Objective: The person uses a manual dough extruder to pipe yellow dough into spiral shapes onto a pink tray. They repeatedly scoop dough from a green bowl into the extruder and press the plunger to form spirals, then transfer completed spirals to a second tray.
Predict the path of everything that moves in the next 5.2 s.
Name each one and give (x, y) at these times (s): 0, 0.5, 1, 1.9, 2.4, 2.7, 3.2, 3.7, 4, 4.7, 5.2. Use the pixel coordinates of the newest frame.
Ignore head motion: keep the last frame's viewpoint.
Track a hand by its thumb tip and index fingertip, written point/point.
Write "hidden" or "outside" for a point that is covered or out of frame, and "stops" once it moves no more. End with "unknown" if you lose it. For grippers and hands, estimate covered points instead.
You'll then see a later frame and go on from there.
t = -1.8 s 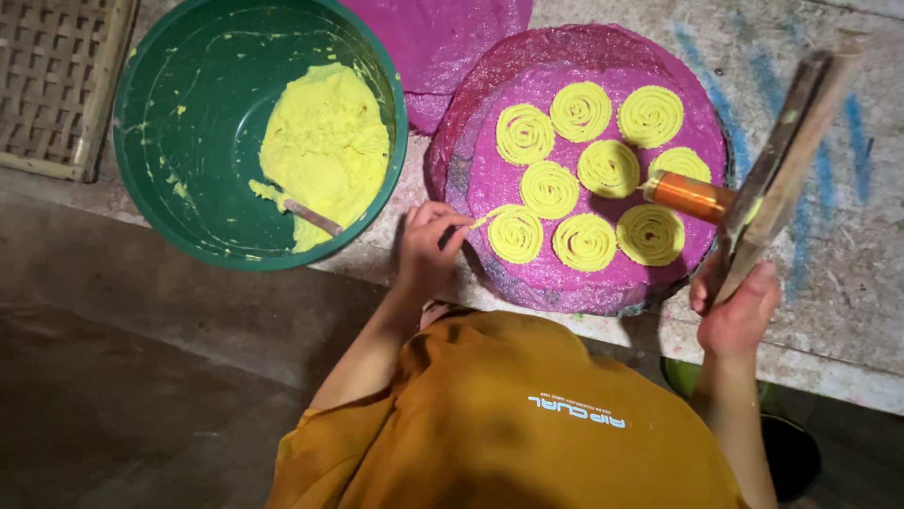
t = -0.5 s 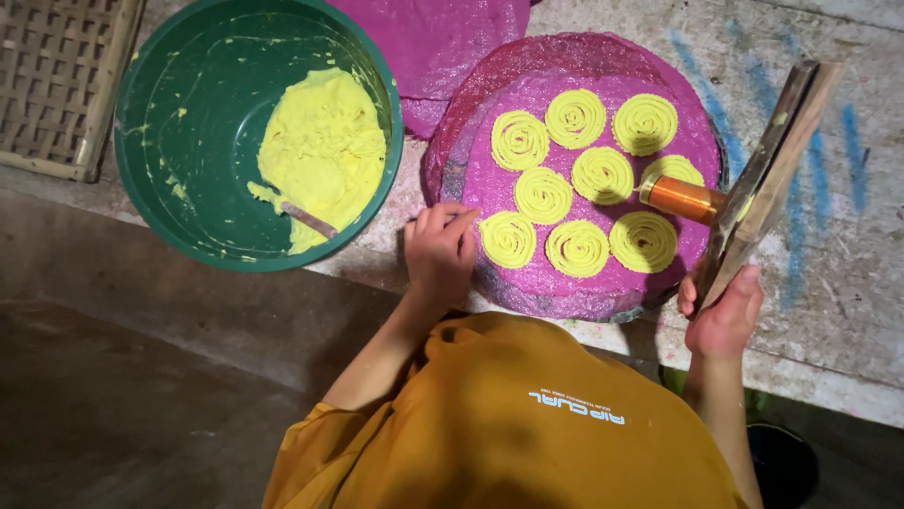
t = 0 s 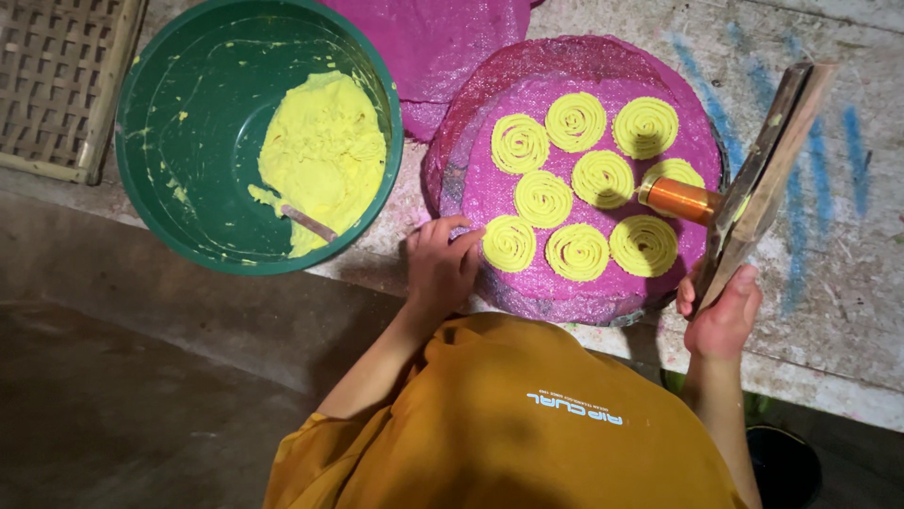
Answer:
wooden dough extruder with copper barrel: (736, 212) (728, 204) (807, 227) (672, 153) (283, 46) (341, 69) (341, 69) (341, 69) (341, 69) (341, 69) (356, 42)
pink cloth with yellow dough spirals: (588, 192) (588, 192) (588, 192) (588, 192) (588, 192) (555, 195) (564, 182) (742, 108) (810, 109) (897, 39) (897, 39)
left hand: (475, 249)/(482, 230) (527, 279)/(498, 193) (496, 259)/(469, 198) (254, 220)/(234, 185) (360, 298)/(373, 277) (382, 274)/(382, 247) (461, 211)/(470, 188) (685, 101)/(744, 38) (776, 84)/(803, 19) (443, 246)/(430, 216) (290, 358)/(284, 321)
right hand: (757, 270)/(702, 267) (752, 260)/(703, 255) (808, 305)/(738, 282) (638, 228)/(636, 223) (317, 102)/(316, 73) (612, 122)/(618, 108) (708, 130)/(715, 126) outside outside (579, 111)/(574, 95) (373, 80)/(381, 43)

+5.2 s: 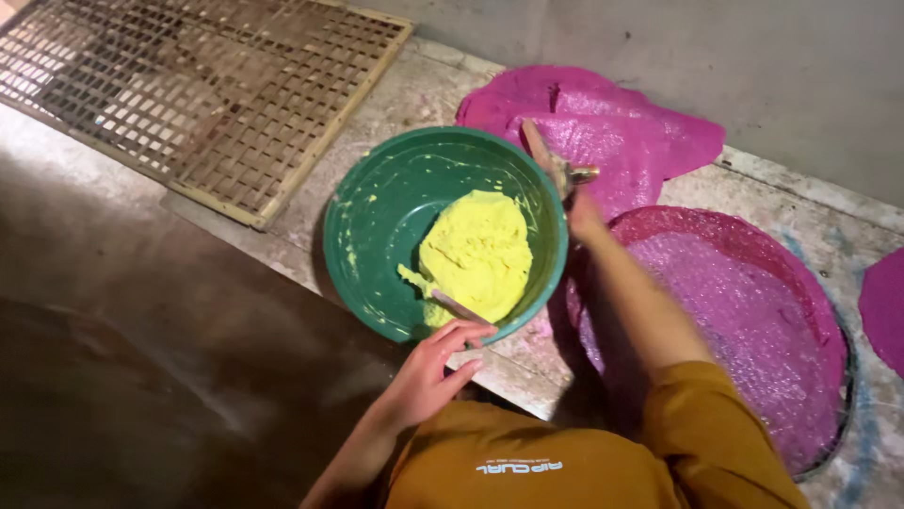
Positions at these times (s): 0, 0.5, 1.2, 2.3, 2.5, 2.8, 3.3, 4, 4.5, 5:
wooden dough extruder with copper barrel: (555, 173) (427, 322) (423, 373) (384, 276) (349, 255) (349, 254) (348, 242) (420, 257) (413, 251) (393, 242)
brown-handled dough spatula: (449, 301) (449, 301) (449, 301) (449, 301) (464, 318) (442, 256) (473, 299) (457, 251) (430, 260) (423, 251)
left hand: (479, 365)/(494, 329) (467, 341)/(484, 309) (381, 358)/(377, 344) (403, 322)/(417, 304) (384, 280)/(369, 250) (386, 259)/(349, 227) (386, 247)/(350, 216) (432, 278)/(425, 239) (419, 276)/(413, 225) (413, 261)/(400, 202)
right hand: (546, 200)/(557, 181) (510, 364)/(511, 309) (533, 397)/(550, 373) (475, 168)/(457, 182) (445, 303)/(452, 286) (474, 276)/(464, 262) (506, 309)/(475, 301) (505, 266)/(488, 264) (489, 277)/(470, 263) (467, 272)/(470, 258)

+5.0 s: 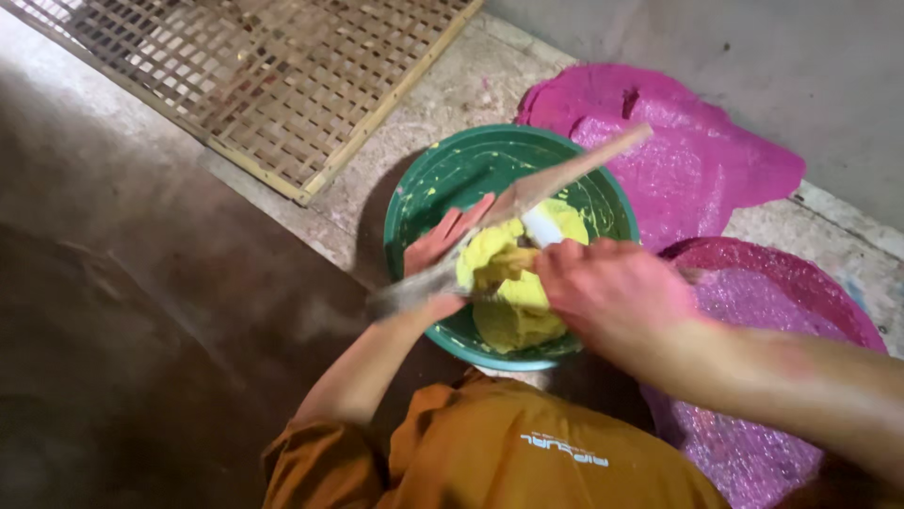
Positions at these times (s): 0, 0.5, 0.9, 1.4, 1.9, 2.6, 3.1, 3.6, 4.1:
wooden dough extruder with copper barrel: (487, 243) (472, 238) (440, 214) (471, 235) (436, 190) (410, 162) (693, 333) (744, 381) (768, 408)
brown-handled dough spatula: (525, 260) (548, 245) (545, 253) (528, 264) (493, 292) (532, 279) (498, 283) stops
left hand: (493, 263)/(491, 199) (475, 252)/(466, 195) (456, 231)/(441, 191) (480, 257)/(471, 206) (459, 202)/(439, 168) (439, 194)/(434, 172) (625, 366)/(659, 319) (713, 417)/(739, 377) (673, 283)/(760, 259)
right hand: (571, 289)/(576, 274) (627, 278)/(593, 253) (596, 276)/(568, 243) (562, 276)/(541, 259) (524, 309)/(507, 276) (547, 296)/(534, 270) (846, 342)/outside (812, 425)/(859, 359) (849, 477)/(763, 486)

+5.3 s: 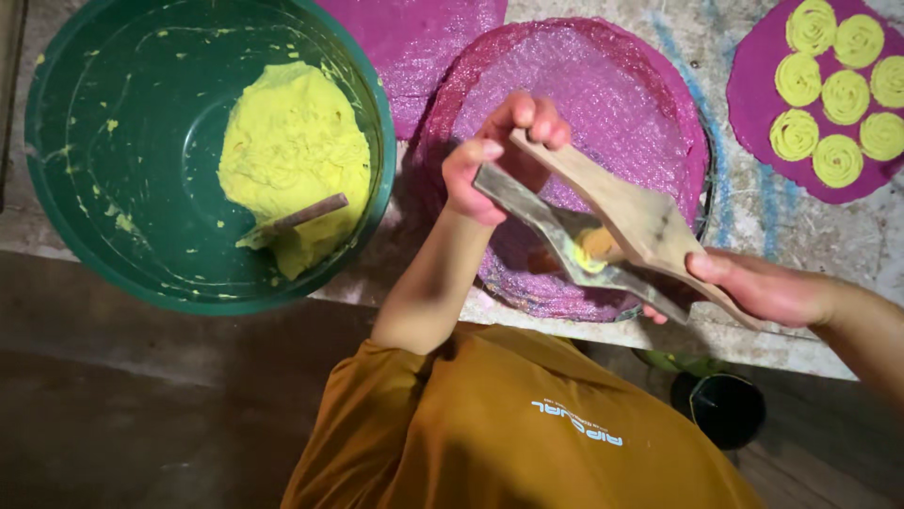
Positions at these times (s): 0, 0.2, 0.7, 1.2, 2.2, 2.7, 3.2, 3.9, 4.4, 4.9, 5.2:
wooden dough extruder with copper barrel: (614, 240) (589, 216) (574, 202) (567, 184) (608, 218) (564, 168) (628, 199) (543, 202) (626, 245) (574, 149) (533, 173)
left hand: (489, 151)/(519, 129) (463, 130)/(484, 114) (440, 89)/(461, 101) (426, 61)/(458, 70) (453, 94)/(494, 102) (412, 36)/(458, 45) (485, 78)/(529, 81) (373, 78)/(417, 85) (484, 100)/(534, 112) outside outside/(360, 5)
right hand: (695, 256)/(650, 287) (654, 238)/(627, 280) (643, 233)/(623, 273) (638, 223)/(625, 254) (676, 240)/(662, 290) (629, 197)/(619, 231) (696, 219)/(689, 272) (605, 225)/(604, 273) (697, 266)/(664, 322) (642, 191)/(613, 240) (608, 215)/(586, 247)

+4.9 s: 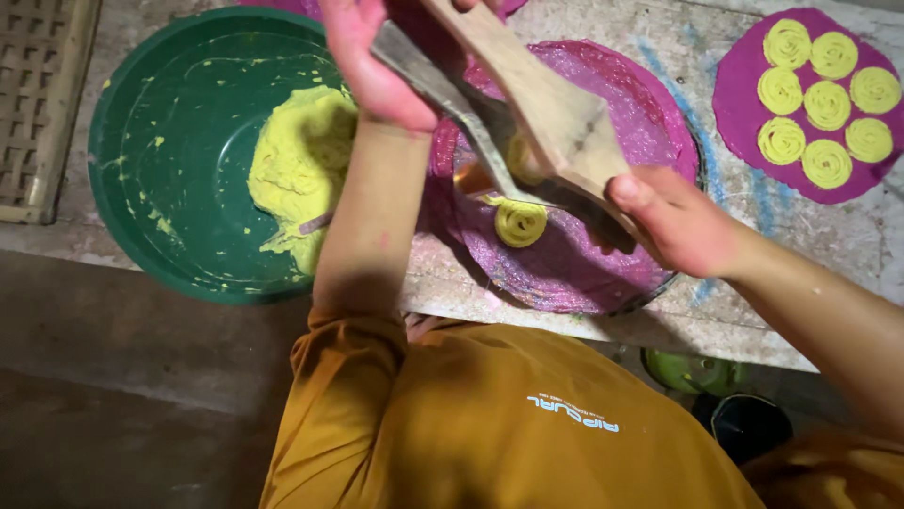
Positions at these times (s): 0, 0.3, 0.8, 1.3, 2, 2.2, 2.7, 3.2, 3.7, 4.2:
wooden dough extruder with copper barrel: (551, 144) (512, 166) (673, 229) (717, 233) (707, 233) (715, 232) (752, 231) (618, 210) (588, 221) (589, 210)
yellow dough spiral: (520, 222) (520, 222) (520, 222) (520, 222) (520, 222) (514, 228) (402, 146) hidden hidden hidden
left hand: outside (272, 2)/(348, 21) (452, 200)/(464, 188) (446, 255)/(438, 257) (468, 219)/(469, 203) (511, 242)/(500, 210) (398, 152)/(397, 125) (529, 194)/(544, 169) (518, 230)/(537, 121) (461, 120)/(485, 133)
right hand: (620, 182)/(601, 235) (588, 205)/(575, 242) (738, 282)/(676, 277) (772, 306)/(677, 267) (756, 306)/(673, 264) (756, 304)/(679, 271) (802, 308)/(690, 273) (644, 281)/(624, 276) (693, 251)/(626, 256) (654, 234)/(639, 272)

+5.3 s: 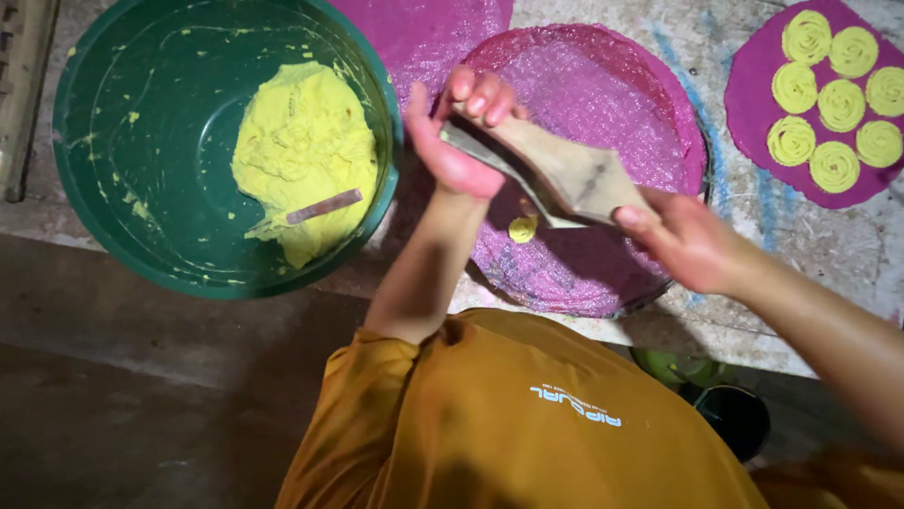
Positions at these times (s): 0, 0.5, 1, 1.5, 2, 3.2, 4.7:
wooden dough extruder with copper barrel: (572, 184) (598, 186) (591, 208) (537, 191) (610, 180) (534, 149) (644, 198)
left hand: (413, 84)/(459, 103) (441, 80)/(489, 101) (438, 104)/(479, 125) (379, 83)/(423, 105) (472, 70)/(510, 93) (365, 38)/(410, 66) (504, 276)/(514, 254)
right hand: (616, 211)/(615, 209) (648, 209)/(646, 223) (645, 228)/(650, 258) (588, 216)/(581, 219) (668, 208)/(672, 233) (579, 176)/(579, 165) (680, 254)/(629, 244)

